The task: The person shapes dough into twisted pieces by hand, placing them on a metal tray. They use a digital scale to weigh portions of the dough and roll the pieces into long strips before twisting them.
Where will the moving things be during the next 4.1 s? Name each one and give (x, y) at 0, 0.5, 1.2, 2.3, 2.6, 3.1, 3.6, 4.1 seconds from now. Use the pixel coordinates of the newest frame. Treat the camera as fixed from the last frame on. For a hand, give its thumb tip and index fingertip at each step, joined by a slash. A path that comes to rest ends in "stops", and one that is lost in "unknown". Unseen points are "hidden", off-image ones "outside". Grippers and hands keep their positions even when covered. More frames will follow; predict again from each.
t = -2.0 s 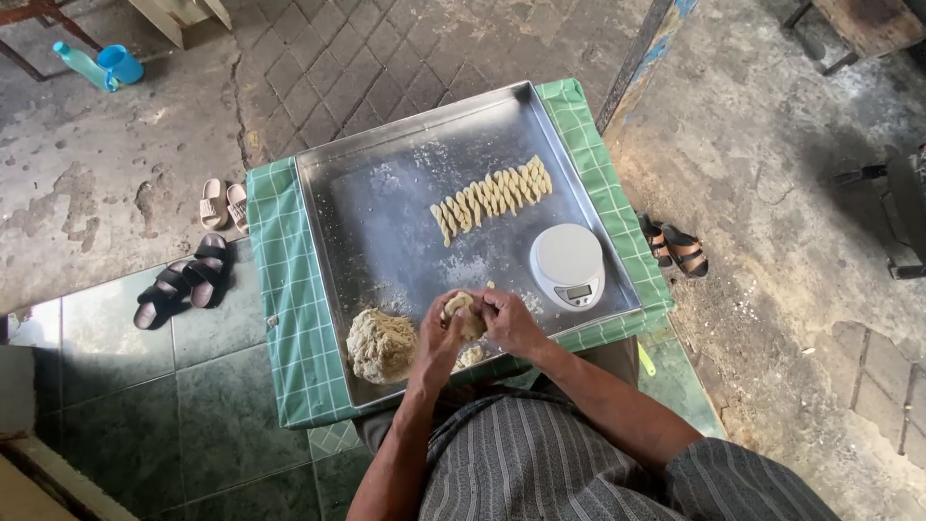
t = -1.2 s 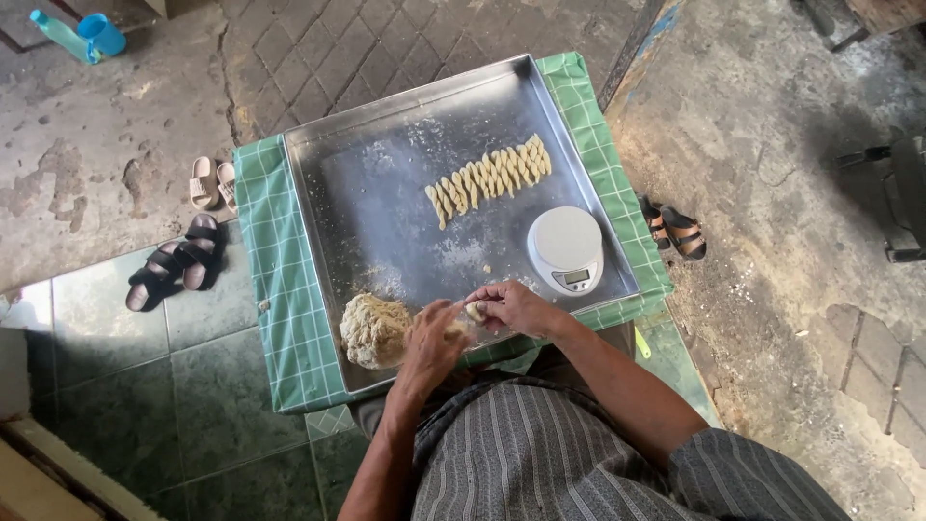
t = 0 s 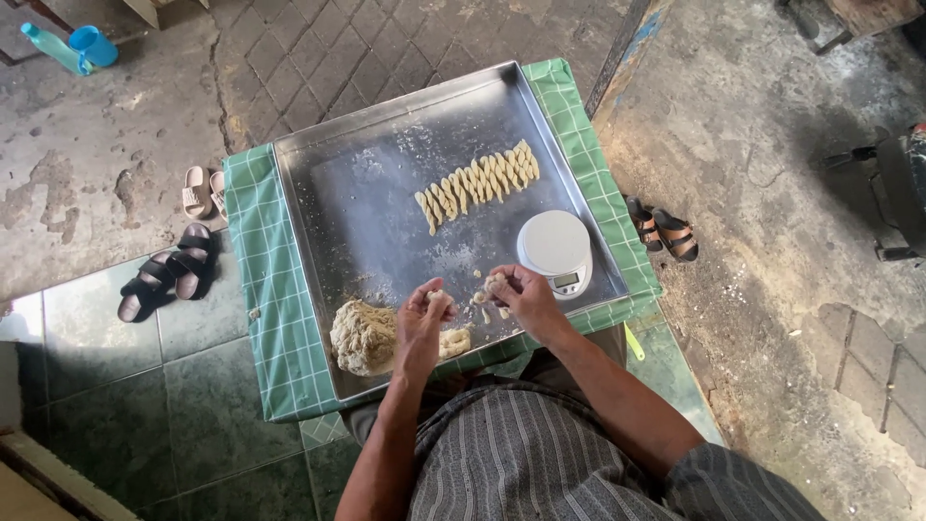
small dough piece: (493, 284) (497, 288) (557, 245) (557, 240) (559, 249) (556, 239) (559, 253) (559, 253)
left hand: (444, 297)/(441, 284) (478, 322)/(474, 293) (479, 351)/(487, 348) (491, 362)/(490, 345) (496, 362)/(493, 348) (492, 363)/(496, 345) (484, 361)/(489, 346) (489, 373)/(490, 343)
right hand: (494, 284)/(491, 279) (501, 282)/(499, 282) (543, 263)/(544, 247) (562, 254)/(551, 236) (565, 249)/(555, 247) (567, 245)/(549, 229) (558, 260)/(559, 253) (556, 256)/(564, 251)

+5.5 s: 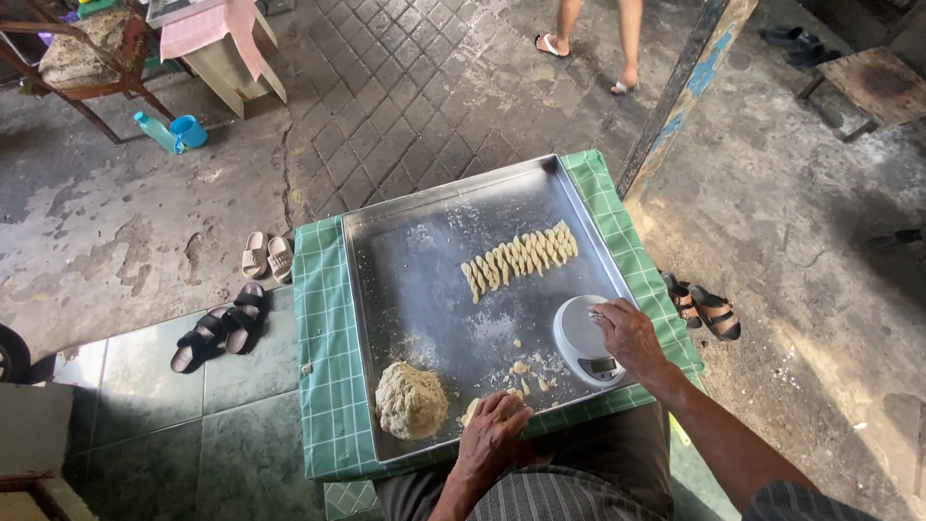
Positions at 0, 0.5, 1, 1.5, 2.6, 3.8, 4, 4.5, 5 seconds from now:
small dough piece: (596, 314) (593, 330) (596, 329) (596, 322) (601, 322) (600, 325) (601, 324) (596, 325) (604, 332)
left hand: (524, 424)/(529, 413) (528, 427)/(529, 409) (525, 426)/(529, 411) (542, 443)/(527, 411) (524, 424)/(527, 412) (547, 446)/(529, 412) (546, 447)/(527, 411) (536, 439)/(527, 412) (546, 448)/(528, 412)
right hand: (594, 319)/(590, 307) (590, 331)/(593, 335) (593, 343)/(590, 334) (600, 331)/(593, 322) (604, 328)/(596, 311) (601, 329)/(593, 320) (599, 330)/(597, 315) (595, 325)/(591, 322) (596, 347)/(600, 332)

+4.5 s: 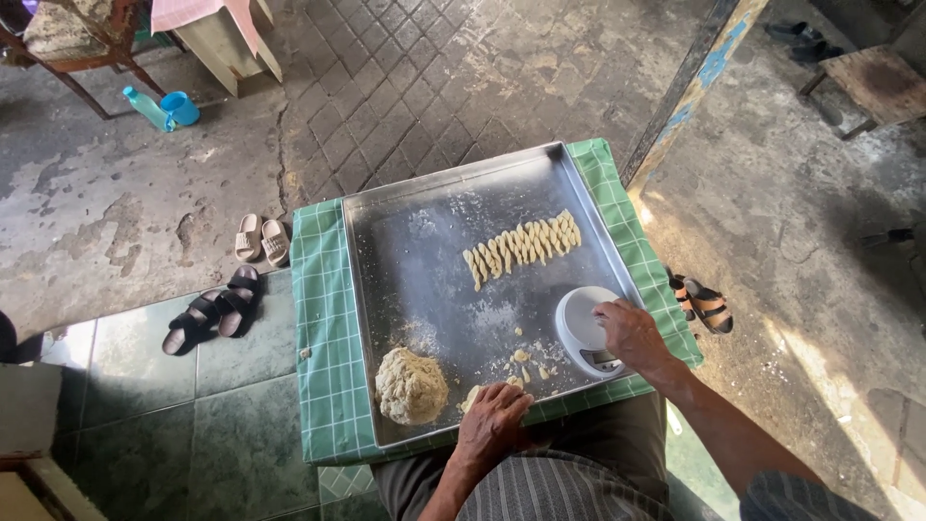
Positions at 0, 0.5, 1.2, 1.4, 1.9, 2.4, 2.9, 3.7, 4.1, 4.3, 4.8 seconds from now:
small dough piece: (599, 317) (607, 324) (529, 377) (510, 391) (516, 393) (514, 391) (519, 393) (508, 384) (506, 383) stops
left hand: (537, 428)/(529, 401) (547, 438)/(530, 401) (526, 383)/(530, 370) (499, 382)/(505, 377) (507, 385)/(518, 390) (502, 379)/(512, 397) (515, 390)/(526, 392) (501, 383)/(505, 390) (495, 376)/(506, 395) (498, 374)/(505, 384) (493, 367)/(505, 381)
right hand: (599, 317)/(594, 314) (598, 339)/(603, 324) (526, 374)/(532, 388) (503, 403)/(499, 394) (515, 382)/(519, 388) (511, 389)/(509, 383) (518, 392)/(514, 389) (510, 377)/(505, 373) (510, 376)/(506, 380) (518, 370)/(504, 362) (506, 377)/(506, 353)

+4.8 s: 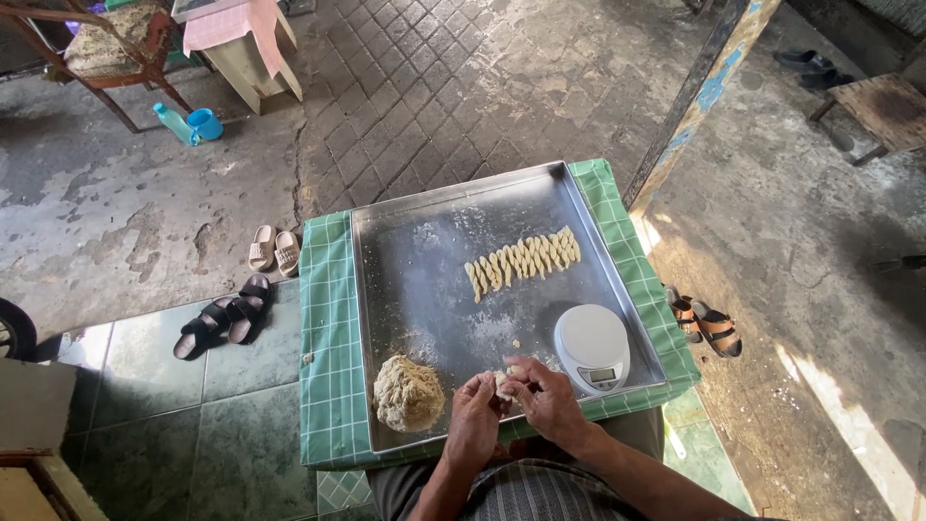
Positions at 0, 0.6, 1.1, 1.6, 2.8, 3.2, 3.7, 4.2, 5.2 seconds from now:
left hand: (491, 375)/(503, 390) (511, 386)/(513, 403) (494, 383)/(506, 402) (510, 402)/(518, 401) (500, 392)/(510, 399) (496, 389)/(519, 398) (501, 390)/(505, 401) (503, 390)/(501, 375) (506, 391)/(521, 400)
right hand: (504, 386)/(505, 362) (521, 375)/(517, 376) (512, 390)/(507, 380) (521, 382)/(525, 386) (510, 389)/(505, 387) (513, 395)/(510, 397) (505, 398)/(503, 378) (506, 386)/(498, 376) (517, 389)/(517, 392)

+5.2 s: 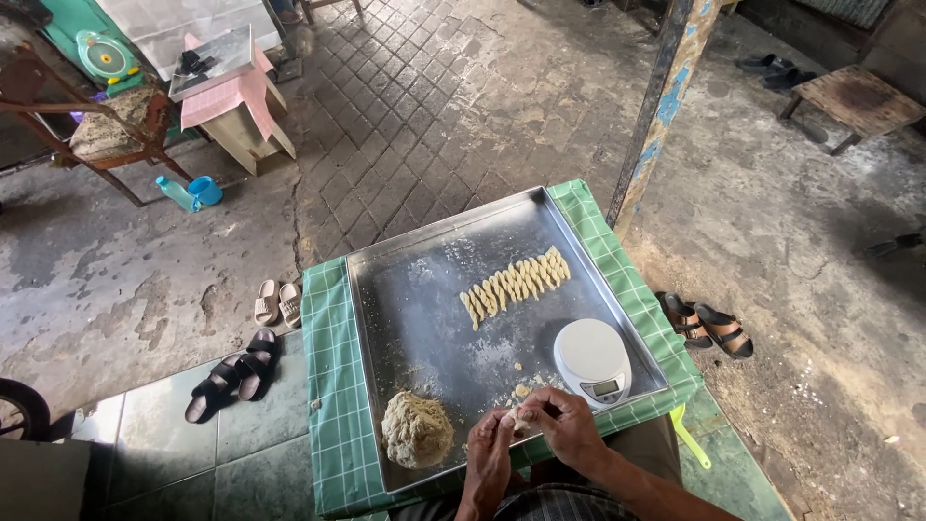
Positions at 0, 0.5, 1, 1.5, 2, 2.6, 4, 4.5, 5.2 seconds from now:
small dough piece: (517, 420) (516, 414) (519, 415) (517, 410) (512, 408) (517, 411) (509, 406) (509, 416) (508, 402)
left hand: (510, 413)/(527, 421) (507, 406)/(522, 414) (508, 410)/(525, 426) (506, 407)/(516, 403) (502, 404)/(509, 408) (505, 403)/(519, 415) (500, 407)/(501, 396) (496, 402)/(509, 431) (504, 406)/(506, 401)
right hand: (521, 410)/(522, 414) (520, 411)/(521, 410) (520, 413)/(512, 409) (509, 417)/(503, 413) (516, 421)/(513, 392) (522, 410)/(522, 391) (506, 417)/(504, 392) (511, 415)/(511, 411) (507, 407)/(499, 408)

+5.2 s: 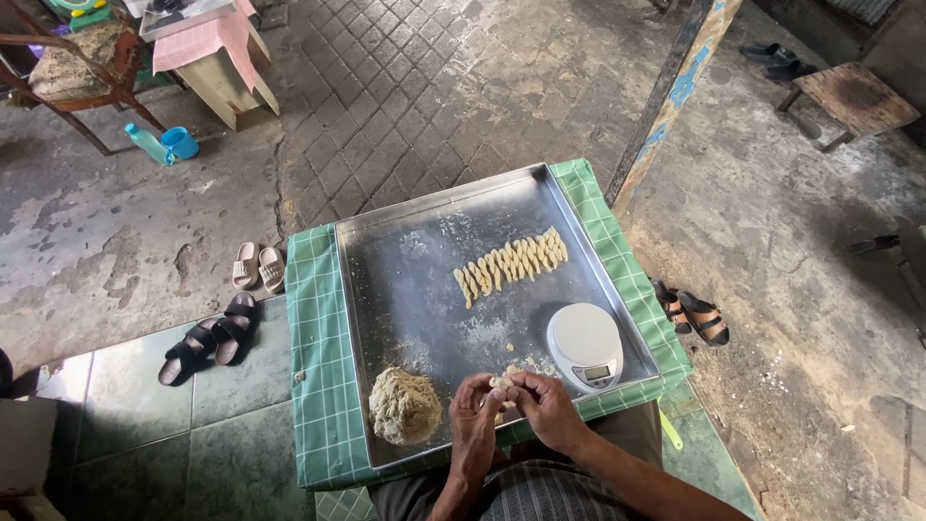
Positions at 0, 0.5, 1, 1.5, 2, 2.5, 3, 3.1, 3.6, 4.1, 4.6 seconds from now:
left hand: (499, 389)/(500, 383) (497, 379)/(501, 388) (493, 382)/(506, 388) (489, 383)/(505, 394) (485, 388)/(503, 411) (487, 388)/(504, 399) (498, 394)/(519, 401) (495, 391)/(513, 408) (487, 390)/(512, 410) (502, 387)/(507, 383) (497, 387)/(512, 410)
right hand: (502, 390)/(492, 390) (504, 387)/(501, 367) (507, 384)/(506, 381) (501, 397)/(501, 388) (501, 394)/(506, 390) (506, 395)/(504, 392) (509, 393)/(510, 382) (507, 390)/(511, 388) (512, 389)/(502, 382) (501, 399)/(504, 389) (505, 398)/(506, 391)

